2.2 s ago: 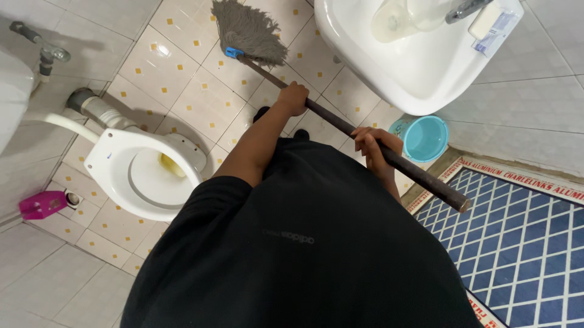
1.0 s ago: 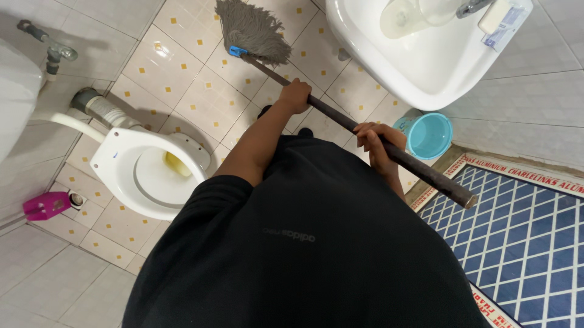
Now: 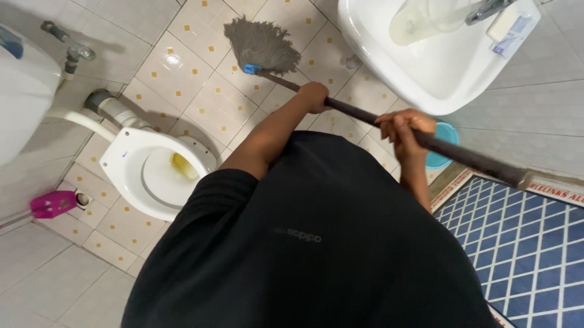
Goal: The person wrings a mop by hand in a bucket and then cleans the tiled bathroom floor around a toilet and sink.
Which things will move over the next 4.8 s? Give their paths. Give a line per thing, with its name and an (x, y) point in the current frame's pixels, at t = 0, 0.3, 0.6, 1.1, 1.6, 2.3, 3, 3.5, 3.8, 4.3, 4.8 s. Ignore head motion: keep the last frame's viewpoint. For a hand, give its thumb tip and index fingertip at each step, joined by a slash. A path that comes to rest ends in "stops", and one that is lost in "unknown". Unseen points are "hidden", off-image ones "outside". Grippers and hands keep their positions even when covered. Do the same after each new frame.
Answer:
grey string mop with dark handle: (339, 106) (340, 106) (339, 108) (334, 118) (333, 119) (341, 117) (346, 107) (339, 115) (338, 123) (339, 128) (339, 128)
left hand: (330, 109)/(321, 103) (331, 109)/(322, 105) (328, 110)/(322, 106) (321, 118)/(317, 114) (318, 118)/(315, 115) (322, 118)/(321, 114) (330, 110)/(326, 102) (324, 114)/(320, 106) (323, 120)/(321, 110) (323, 122)/(320, 113) (324, 124)/(322, 115)
right hand: (397, 117)/(388, 124) (401, 111)/(389, 115) (405, 114)/(392, 117) (394, 128)/(382, 130) (386, 134)/(376, 134) (401, 130)/(388, 133) (416, 109)/(403, 118) (398, 127)/(388, 134) (396, 139)/(388, 148) (393, 146)/(386, 154) (398, 146)/(392, 156)

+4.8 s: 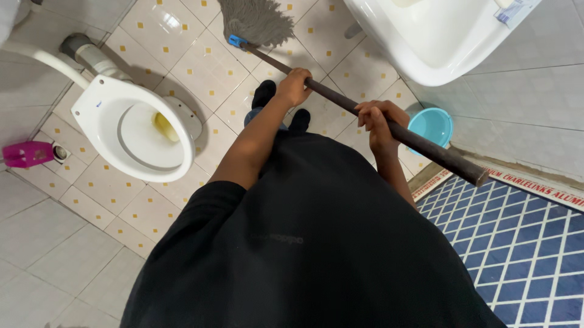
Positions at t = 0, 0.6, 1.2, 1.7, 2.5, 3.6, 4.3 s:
grey string mop with dark handle: (321, 90) (320, 87) (327, 83) (356, 81) (370, 92) (375, 90) (372, 94)
left hand: (310, 89)/(309, 79) (309, 87)/(308, 81) (321, 68)/(316, 72) (351, 67)/(345, 70) (366, 92)/(354, 91) stops
right hand: (375, 107)/(368, 119) (366, 103)/(357, 111) (356, 101)/(350, 104) (382, 98)/(374, 100) (403, 101)/(396, 98) (414, 96)/(404, 91) (404, 106)/(398, 99)

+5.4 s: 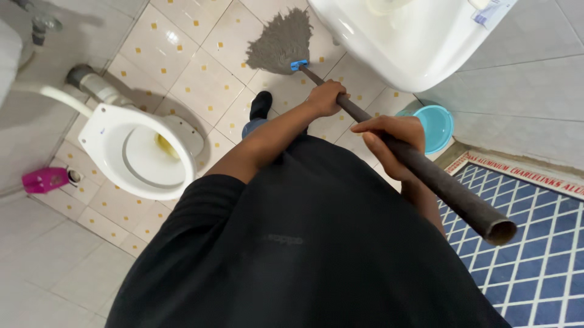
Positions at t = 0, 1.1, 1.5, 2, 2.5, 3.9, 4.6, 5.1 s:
grey string mop with dark handle: (352, 109) (371, 130) (356, 128) (333, 119) (354, 115) (400, 163) (354, 146) (314, 115)
left hand: (348, 96)/(342, 98) (359, 129)/(356, 126) (339, 123)/(340, 121) (317, 117)/(316, 112) (340, 105)/(337, 83) (382, 161)/(375, 152) (335, 141)/(331, 133) (306, 115)/(297, 109)
right hand: (364, 134)/(356, 129) (440, 150)/(421, 153) (442, 159)/(423, 160) (397, 139)/(383, 142) (412, 132)/(400, 136) (484, 212)/(462, 207) (439, 191)/(421, 187) (377, 125)/(366, 132)

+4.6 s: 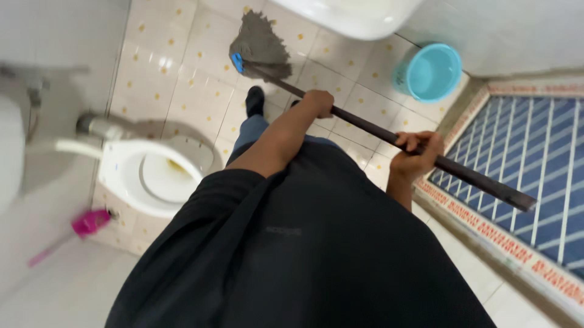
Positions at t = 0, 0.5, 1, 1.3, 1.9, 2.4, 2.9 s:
grey string mop with dark handle: (345, 116) (292, 96) (289, 90) (309, 84) (331, 103) (329, 120) (295, 99)
left hand: (330, 117)/(324, 110) (291, 99)/(282, 96) (287, 87)/(286, 85) (309, 81)/(309, 75) (334, 100)/(329, 100) (320, 119)/(319, 119) (294, 106)/(289, 103)
right hand: (440, 137)/(420, 139) (341, 86)/(335, 97) (307, 86)/(301, 92) (338, 89)/(326, 93) (365, 107)/(351, 115) (407, 130)/(392, 137) (354, 78)/(346, 93)

